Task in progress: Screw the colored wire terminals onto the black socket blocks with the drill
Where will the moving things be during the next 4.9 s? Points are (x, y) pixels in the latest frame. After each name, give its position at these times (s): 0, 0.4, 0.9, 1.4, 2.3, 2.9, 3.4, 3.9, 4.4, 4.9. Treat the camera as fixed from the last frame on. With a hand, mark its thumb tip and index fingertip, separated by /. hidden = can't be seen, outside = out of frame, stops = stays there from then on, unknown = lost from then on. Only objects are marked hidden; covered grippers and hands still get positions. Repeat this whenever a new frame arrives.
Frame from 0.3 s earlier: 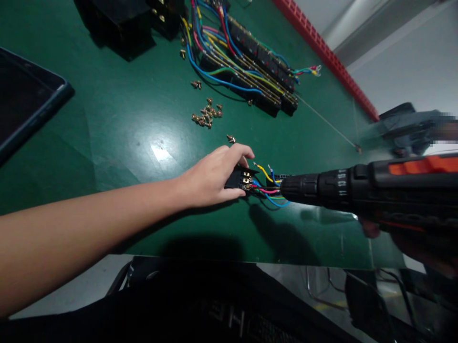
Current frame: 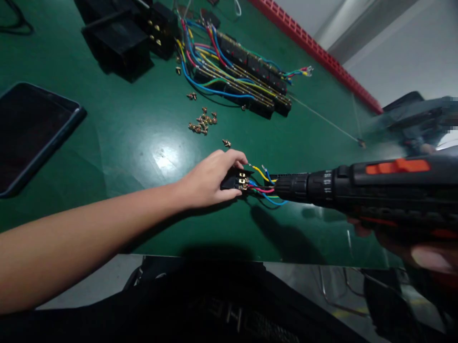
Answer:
black and orange cordless drill: hidden hidden (356, 178) (325, 173) (311, 172) (302, 172) (303, 170) (295, 173) (295, 171) (291, 169)
black socket block with brass terminals: (237, 181) (238, 181) (244, 180) (251, 183) (252, 184) (249, 184) stops
black strip with colored wires: (270, 182) (270, 182) (270, 182) (251, 186) (251, 187) (322, 180) (324, 180) (320, 177) stops
left hand: (238, 189)/(245, 166) (237, 190)/(242, 172) (240, 194)/(241, 164) (243, 196)/(253, 160) (242, 190)/(254, 165) (241, 190)/(255, 174) (242, 191)/(253, 176) (243, 191)/(249, 179) stops

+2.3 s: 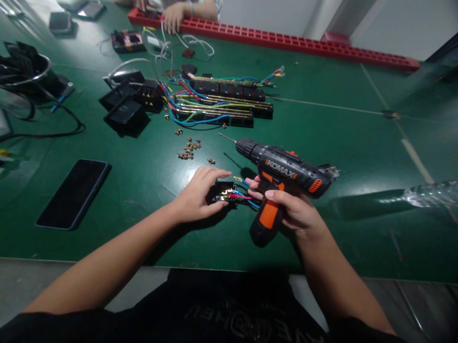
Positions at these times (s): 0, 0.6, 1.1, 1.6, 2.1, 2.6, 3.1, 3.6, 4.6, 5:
black and orange cordless drill: (281, 171) (273, 173) (273, 171) (267, 175) (266, 173) (262, 172) (259, 169) (277, 174) stops
black strip with colored wires: (250, 195) (325, 173) (327, 172) (322, 170) (324, 170) (320, 170) stops
left hand: (225, 201)/(231, 176) (225, 201)/(235, 183) (225, 201)/(234, 186) (226, 202)/(230, 189) (226, 202)/(228, 189) (227, 201)/(229, 189) (226, 203)/(231, 193) (225, 202)/(230, 193) (209, 175)/(212, 166) (207, 162)/(213, 161)
right hand: (263, 192)/(258, 178) (258, 193)/(251, 173) (257, 193)/(249, 174) (254, 196)/(246, 175) (252, 194)/(245, 179) (249, 192)/(244, 182) (246, 190)/(243, 180) (259, 194)/(254, 181) (263, 195)/(257, 184) (263, 194)/(256, 183)

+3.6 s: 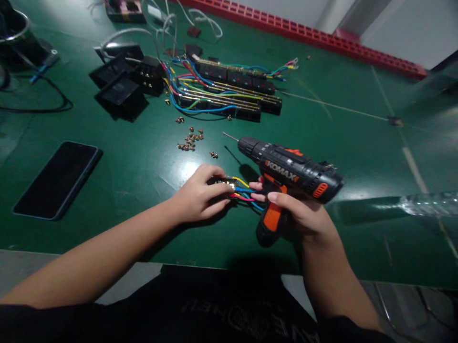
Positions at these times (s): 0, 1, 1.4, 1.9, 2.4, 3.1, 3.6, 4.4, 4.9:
black and orange cordless drill: (286, 174) (285, 176) (283, 175) (282, 176) (274, 175) (263, 177) (259, 177) stops
black socket block with brass terminals: (223, 189) (218, 195) (218, 195) (218, 195) (218, 195) (221, 200) (220, 200) (214, 203) (212, 203)
black strip with colored wires: (326, 169) (332, 171) (335, 174) (336, 175) (335, 178) (321, 174) (318, 174) (319, 177) (319, 179)
small brass screw: hidden (216, 156) (214, 155) (212, 155) (214, 168) (226, 186) hidden hidden hidden
left hand: (227, 199)/(233, 190) (213, 170)/(216, 160) (208, 155)/(214, 154) (209, 155)/(211, 156) (216, 173)/(215, 168) (227, 189)/(226, 184) (226, 195)/(226, 192) (220, 201)/(226, 189) (221, 211)/(226, 185)
right hand: (266, 194)/(260, 179) (269, 195)/(262, 183) (269, 194)/(260, 182) (268, 195)/(259, 183) (261, 197)/(252, 185) (248, 199)/(241, 188) (244, 201)/(238, 193) stops

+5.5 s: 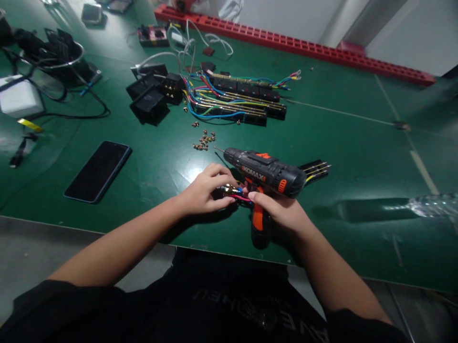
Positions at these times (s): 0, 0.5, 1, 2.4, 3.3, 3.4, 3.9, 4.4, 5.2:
black and orange cordless drill: (262, 174) (259, 176) (262, 178) (268, 174) (270, 176) (271, 177) (268, 179) (266, 183) (260, 180)
black strip with colored wires: (313, 171) (310, 172) (310, 172) (312, 171) (312, 170) (312, 171) (306, 169) (299, 168) (296, 168)
right hand: (248, 194)/(244, 189) (244, 194)/(242, 187) (248, 201)/(245, 190) (250, 190)/(249, 181) (251, 193)/(245, 186) (250, 194)/(245, 186) (249, 198)/(244, 190) stops

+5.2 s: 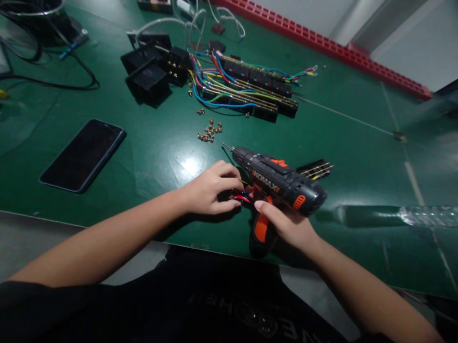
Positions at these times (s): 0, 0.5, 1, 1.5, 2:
black and orange cordless drill: (273, 181) (274, 182) (288, 177) (384, 206) (395, 220)
black strip with colored wires: (313, 171) (314, 171) (318, 167) (285, 179) (285, 179)
left hand: (240, 204)/(244, 193) (240, 205)/(237, 196) (240, 205)/(236, 197) (248, 200)/(242, 191) (246, 200)/(242, 190)
right hand: (255, 201)/(251, 190) (254, 201)/(250, 192) (268, 195)/(261, 184) (365, 228)/(350, 209) (375, 244)/(353, 224)

